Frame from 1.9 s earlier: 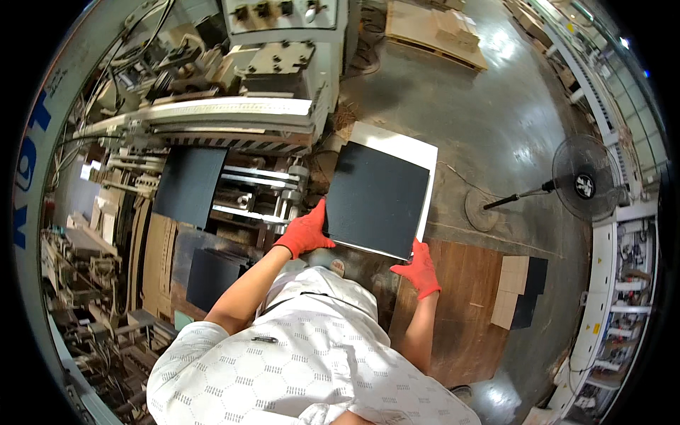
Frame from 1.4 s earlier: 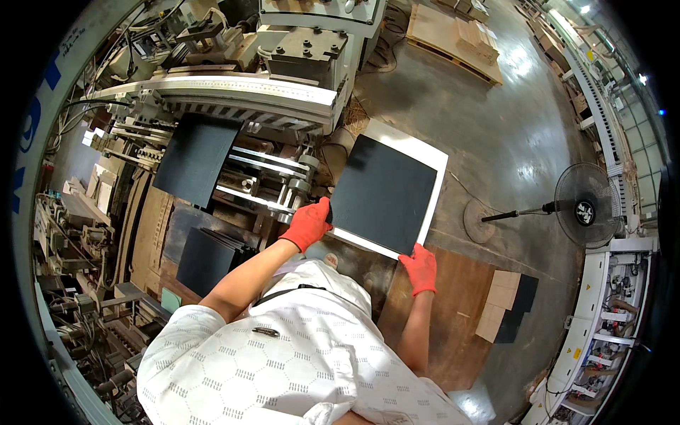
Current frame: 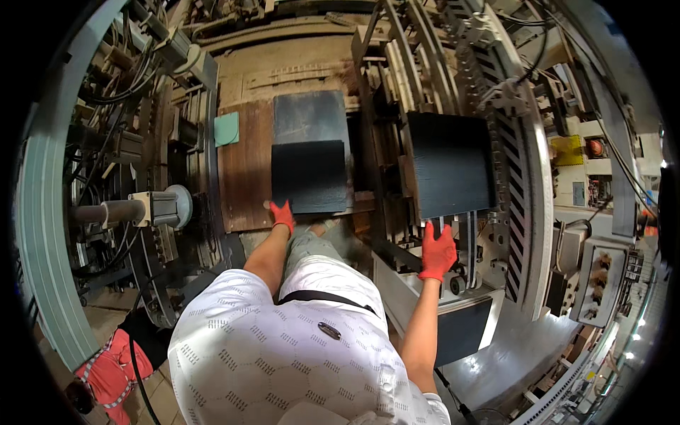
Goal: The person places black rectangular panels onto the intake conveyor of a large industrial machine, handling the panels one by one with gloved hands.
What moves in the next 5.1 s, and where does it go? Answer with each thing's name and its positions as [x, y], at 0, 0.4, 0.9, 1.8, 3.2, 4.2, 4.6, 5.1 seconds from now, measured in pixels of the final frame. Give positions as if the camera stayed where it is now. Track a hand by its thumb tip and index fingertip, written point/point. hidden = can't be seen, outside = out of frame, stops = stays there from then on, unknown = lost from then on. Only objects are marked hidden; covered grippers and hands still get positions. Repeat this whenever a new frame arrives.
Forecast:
black rectangular panel: [452, 165] [452, 165] [449, 164] [434, 221] [452, 314] [453, 337] [453, 331] [462, 334]
black rectangular panel: [309, 176] [308, 183] [309, 187] [324, 165] [445, 155] [440, 157] [445, 159] [444, 161]
left hand: [284, 200]/[272, 203] [285, 213]/[286, 215] [293, 220]/[287, 214] [300, 200]/[296, 193] [424, 156]/[416, 148] [421, 161]/[418, 165] [422, 191]/[418, 198] [425, 194]/[414, 201]
right hand: [430, 224]/[443, 231] [431, 225]/[441, 229] [430, 205]/[423, 206] [408, 287]/[421, 270] [415, 360]/[428, 343] [432, 368]/[428, 370] [435, 361]/[437, 364] [452, 258]/[451, 242]

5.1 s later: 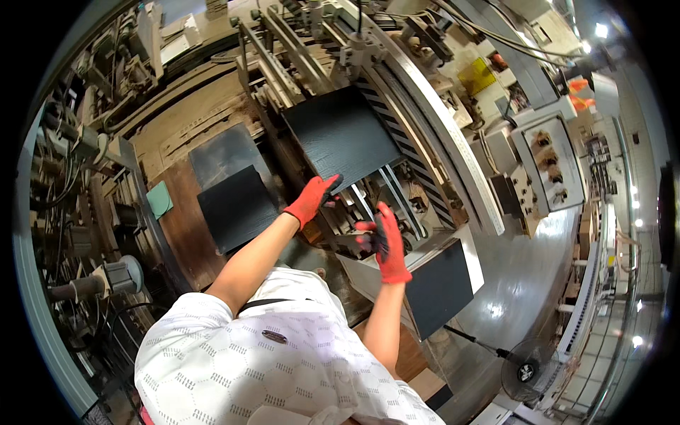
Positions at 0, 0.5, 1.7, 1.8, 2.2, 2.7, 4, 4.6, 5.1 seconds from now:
black rectangular panel: [342, 137] [351, 134] [351, 134] [352, 135] [355, 163] [385, 235] [434, 297] [435, 285] [443, 293]
black rectangular panel: [238, 207] [238, 207] [245, 214] [245, 213] [245, 213] [290, 164] [350, 133] stops
left hand: [336, 174]/[330, 185] [236, 239]/[222, 243] [249, 244]/[250, 248] [249, 242]/[249, 245] [246, 254]/[247, 237] [257, 201]/[260, 194] [322, 146]/[320, 145] [319, 145]/[317, 145] [305, 166]/[312, 176]
right hand: [383, 218]/[380, 205] [354, 176]/[359, 183] [356, 180]/[360, 180] [356, 179]/[359, 176] [361, 213]/[362, 208] [397, 300]/[391, 288] [423, 341]/[429, 335] [436, 329]/[443, 333] [362, 210]/[363, 198]

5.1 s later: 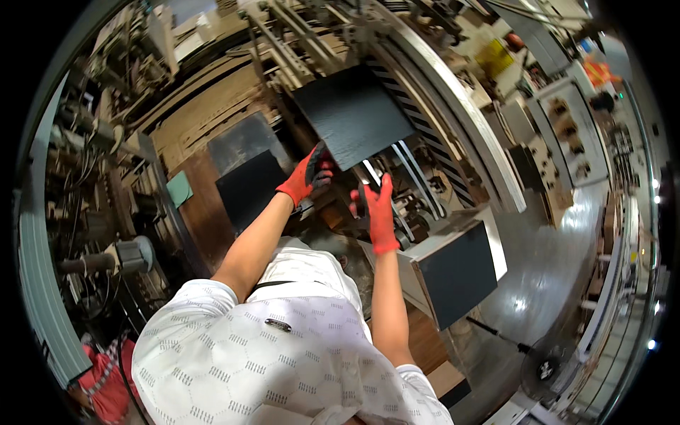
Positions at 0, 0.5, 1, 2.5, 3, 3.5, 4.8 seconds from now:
black rectangular panel: [352, 116] [352, 116] [352, 116] [352, 114] [363, 171] [426, 223] [457, 273]
black rectangular panel: [252, 189] [252, 189] [251, 194] [252, 203] [259, 172] [345, 127] [356, 113]
left hand: [314, 147]/[323, 158] [251, 219]/[244, 229] [258, 222]/[254, 232] [252, 231]/[243, 234] [249, 211]/[243, 201] [324, 148]/[322, 143] [324, 122]/[319, 119]
right hand: [372, 186]/[374, 176] [362, 151]/[372, 153] [363, 150]/[371, 149] [355, 151]/[366, 151] [379, 237]/[387, 224] [422, 304]/[434, 280] [454, 313]/[465, 315]

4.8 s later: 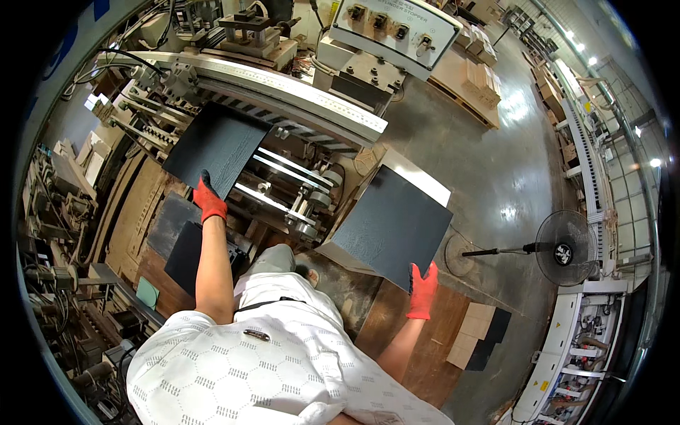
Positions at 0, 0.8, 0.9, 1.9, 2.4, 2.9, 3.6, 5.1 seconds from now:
black rectangular panel: [217, 150] [212, 152] [212, 152] [212, 152] [216, 148] [219, 161] [304, 206] [392, 236]
black rectangular panel: [187, 257] [187, 257] [187, 257] [211, 255] [202, 253] [169, 249] [189, 174] [220, 144]
left hand: [205, 172]/[202, 171] [215, 205]/[232, 202] [216, 225]/[232, 222] [225, 281]/[230, 297] [227, 276]/[231, 279] [193, 268]/[196, 262] [206, 210]/[212, 210] [203, 167]/[203, 169]
right hand: [415, 265]/[431, 260] [298, 224]/[301, 205] [265, 215]/[270, 196] [237, 170]/[242, 170] [238, 172]/[245, 172] [250, 193]/[250, 183] [339, 280]/[342, 250] [410, 300]/[414, 293]

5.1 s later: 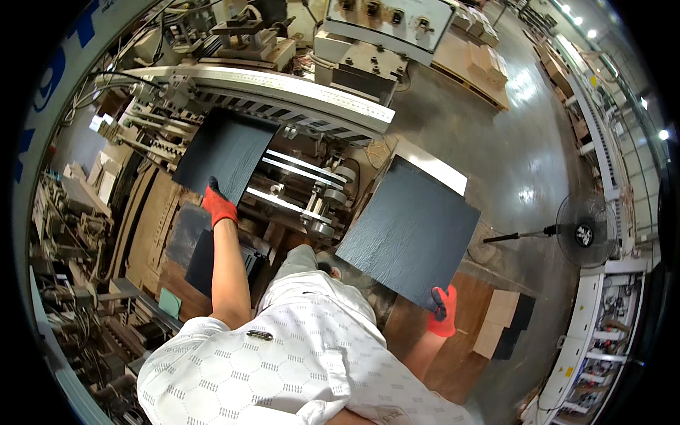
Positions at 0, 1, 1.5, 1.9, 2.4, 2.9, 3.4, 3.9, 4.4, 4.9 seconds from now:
black rectangular panel: [409, 231] [411, 219] stops
right hand: [432, 295]/[436, 288] [438, 255]/[464, 245] [396, 227]/[410, 218] [396, 227]/[411, 218] unknown

